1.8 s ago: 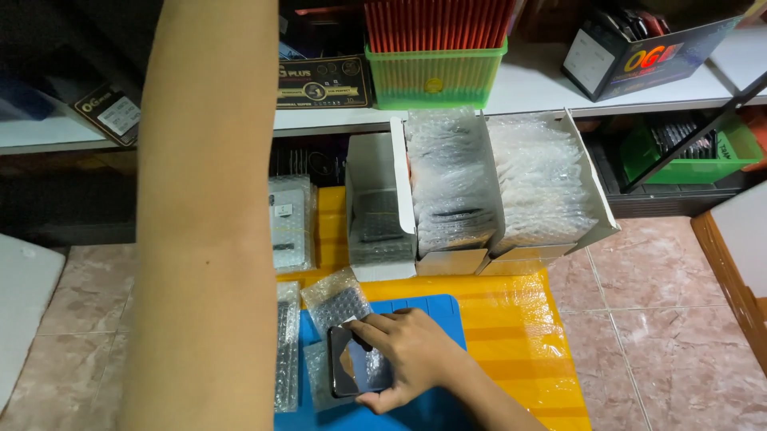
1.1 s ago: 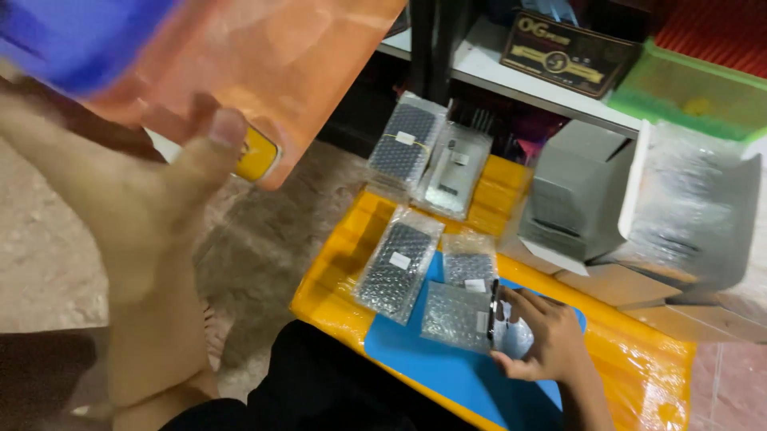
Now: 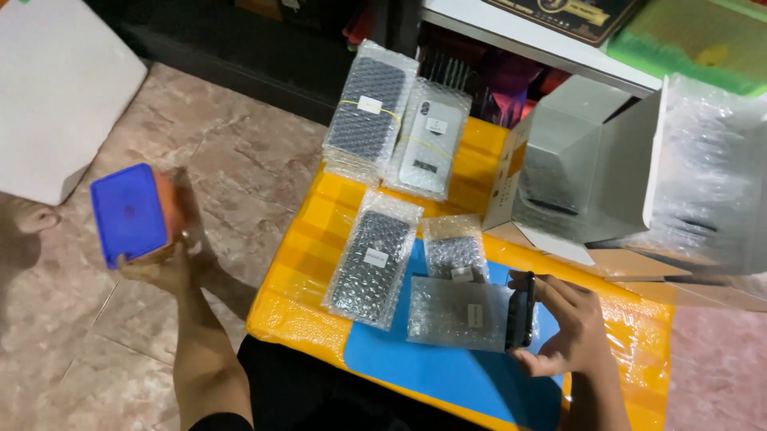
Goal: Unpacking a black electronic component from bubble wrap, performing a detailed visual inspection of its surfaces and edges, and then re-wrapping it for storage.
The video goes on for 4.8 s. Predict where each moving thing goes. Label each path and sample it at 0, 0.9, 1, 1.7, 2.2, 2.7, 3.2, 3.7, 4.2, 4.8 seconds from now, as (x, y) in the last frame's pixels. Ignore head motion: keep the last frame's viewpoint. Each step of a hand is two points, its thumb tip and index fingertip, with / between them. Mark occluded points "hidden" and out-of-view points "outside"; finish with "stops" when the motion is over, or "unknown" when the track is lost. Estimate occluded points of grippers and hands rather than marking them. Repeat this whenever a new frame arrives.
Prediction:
orange plastic container with blue lid: (137, 215) (352, 274) stops
black phone back housing: (521, 312) (551, 297) (563, 299) (544, 252) (552, 320) (556, 307) (537, 314) (538, 313) (539, 316) (516, 298)
left hand: (181, 233)/(122, 250) (580, 252)/(590, 215) (580, 255)/(593, 231) (506, 239)/(501, 218) (568, 321)/(562, 305) (587, 292)/(578, 285) (548, 295)/(572, 280) (544, 293)/(573, 296) (556, 321)/(568, 251) (540, 363)/(536, 255)
right hand: (510, 355)/(511, 281) (579, 315)/(536, 278) (580, 304)/(534, 273) (575, 302)/(570, 282) (574, 291)/(566, 272) (578, 297)/(564, 286) (539, 333)/(575, 265) (544, 305)/(580, 272) (548, 310)/(568, 263) (503, 368)/(543, 249)

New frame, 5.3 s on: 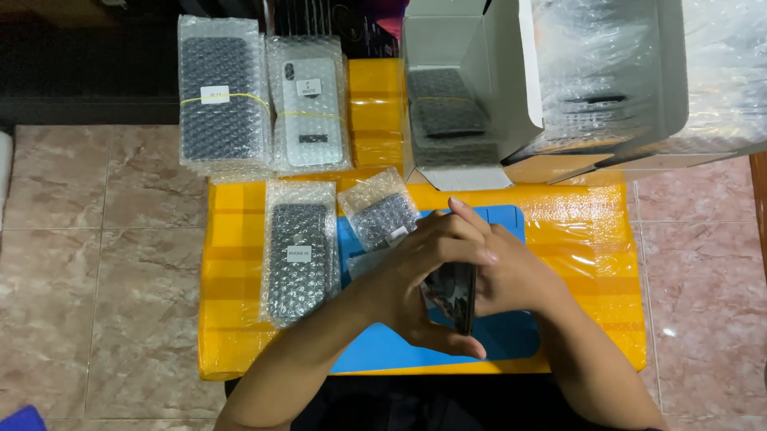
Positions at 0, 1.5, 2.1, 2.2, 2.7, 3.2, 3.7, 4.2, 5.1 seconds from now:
black phone back housing: (453, 293) (463, 265) (453, 293) (452, 296) (453, 293) (447, 297) (421, 278) (423, 322) (443, 306)
left hand: (473, 359)/(486, 259) (466, 297)/(462, 206) (466, 254)/(470, 216) (458, 243)/(465, 219) (459, 307)/(481, 251) (492, 382)/(497, 292) (423, 395)/(455, 292) (424, 339)/(420, 311) (464, 315)/(489, 281)
right hand: (446, 300)/(430, 232) (463, 255)/(451, 197) (465, 341)/(410, 234) (465, 349)/(409, 238) (447, 294)/(414, 232) (446, 283)/(423, 253) (419, 265)/(437, 285) (410, 297)/(406, 242) (422, 303)/(435, 260)

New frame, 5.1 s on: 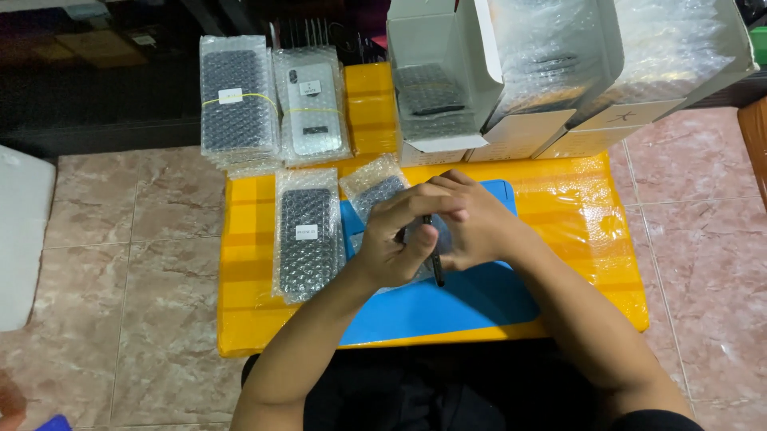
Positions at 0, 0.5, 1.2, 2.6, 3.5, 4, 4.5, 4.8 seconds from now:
black phone back housing: (433, 249) (418, 211) (401, 213) (456, 186) (416, 188) (511, 195) (553, 149) (599, 129)
clear bubble wrap sleeve: (413, 266) (413, 266) (413, 266) (413, 266) (413, 266) (413, 266) (433, 224) (429, 201)
left hand: (443, 232)/(465, 207) (463, 263)/(414, 129) (369, 167)/(374, 162) (456, 212)/(447, 181) (417, 204)/(448, 197) (430, 197)/(462, 195) (453, 268)/(448, 188) (458, 235)/(446, 154)
right hand: (419, 260)/(428, 221) (425, 298)/(407, 235) (464, 289)/(394, 215) (493, 187)/(471, 147) (474, 181)/(476, 126) (538, 151)/(534, 127) (624, 129)/(655, 94) (676, 120)/(724, 87)

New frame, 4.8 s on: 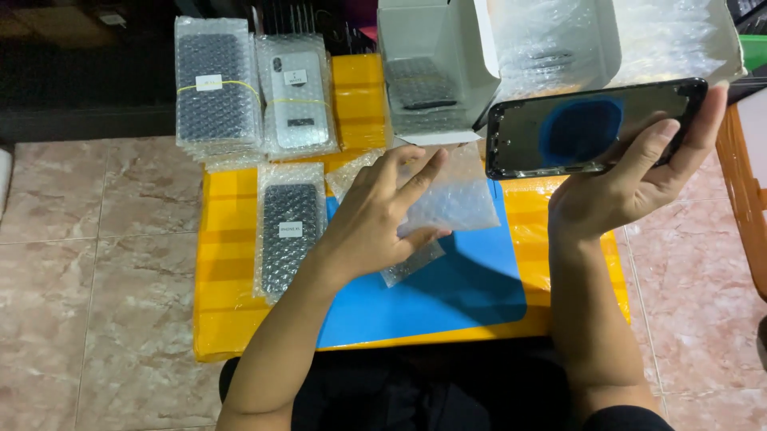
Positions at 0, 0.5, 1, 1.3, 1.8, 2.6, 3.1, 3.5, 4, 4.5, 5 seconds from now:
black phone back housing: (593, 128) (600, 140) (563, 152) (491, 181) (435, 219) (477, 133) (456, 135) (443, 135) (443, 133) (436, 147) (482, 161)
clear bubble wrap sleeve: (431, 198) (412, 234) (415, 237) (416, 236) (417, 235) (495, 130) (472, 133) (459, 132) (464, 130) (458, 138) (510, 154)
left hand: (451, 233)/(442, 149) (413, 237)/(449, 206) (407, 229)/(460, 220) (406, 213)/(468, 222) (401, 188)/(467, 191) (393, 186)/(414, 161) (384, 169)/(385, 168) (374, 160)/(378, 160) (368, 155)/(389, 150) (380, 167)/(381, 153) (418, 212)/(440, 202)
right hand: (670, 121)/(718, 89) (668, 128)/(705, 95) (640, 132)/(675, 107) (553, 140)/(571, 113) (486, 167)/(503, 142) (545, 130)/(564, 124) (518, 134)/(546, 141) (514, 129)/(522, 129) (524, 126)/(533, 123) (528, 130)/(573, 90) (576, 147)/(589, 89)

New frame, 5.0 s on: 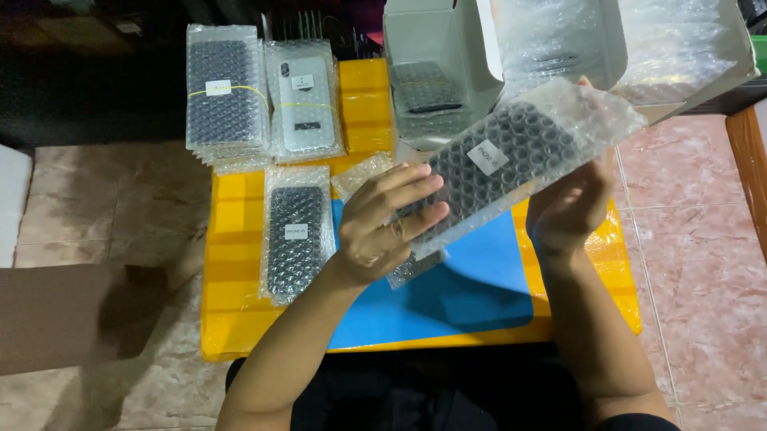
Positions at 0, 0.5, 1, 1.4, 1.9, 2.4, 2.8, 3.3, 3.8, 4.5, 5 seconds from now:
black phone back housing: (485, 165) (512, 190) (393, 205) (291, 225) stops
clear bubble wrap sleeve: (513, 158) (538, 171) (403, 185) (293, 217) stops
black phone back housing: (407, 254) (407, 254) (407, 254) (407, 254) (403, 250) (402, 239) (401, 196) (398, 208) (423, 206) (470, 186) (597, 150)
clear bubble wrap sleeve: (395, 233) (395, 233) (395, 233) (395, 233) (404, 248) (404, 236) (398, 184) (409, 194) (426, 198) (424, 198) (448, 224)
left hand: (421, 216)/(443, 206) (429, 241)/(465, 194) (397, 211)/(389, 159) (285, 215)/(251, 185) (445, 159)/(407, 131) (428, 167)/(409, 153) (333, 180)/(342, 152) (462, 247)/(388, 133) (469, 208)/(457, 157) (463, 211)/(451, 153) (493, 259)/(459, 170)
right hand: (582, 152)/(595, 93) (569, 147)/(621, 96) (497, 188)/(497, 121) (426, 213)/(413, 187) (404, 237)/(414, 196) (407, 233)/(409, 199) (432, 224)/(413, 187) (424, 260)/(418, 219) (516, 206)/(498, 206) (521, 169)/(526, 170) (707, 113)/(682, 148)

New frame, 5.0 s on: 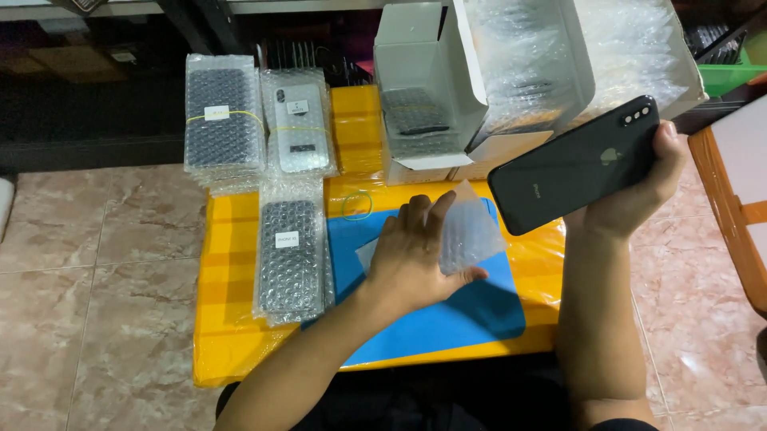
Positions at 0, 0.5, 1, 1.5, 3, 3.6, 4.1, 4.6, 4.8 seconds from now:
black phone back housing: (575, 165) (499, 194) (416, 192) (423, 202) (462, 227) (446, 247) (436, 238) (437, 237) (441, 244)
clear bubble wrap sleeve: (441, 239) (398, 278) stops
left hand: (486, 272)/(449, 188) (419, 234)/(486, 218) (360, 177)/(373, 177) (372, 181)/(386, 186) (429, 265)/(437, 206) (423, 210)/(419, 246) (421, 206)/(426, 206) (422, 205)/(425, 203) (427, 213)/(429, 209)
right hand: (668, 132)/(649, 163) (581, 144)/(569, 159) (490, 179)/(485, 198) (510, 219)/(454, 185) (510, 169)/(508, 157) (463, 183)/(454, 178) (462, 184)/(455, 176) (461, 186)/(454, 177) (467, 193)/(457, 176)

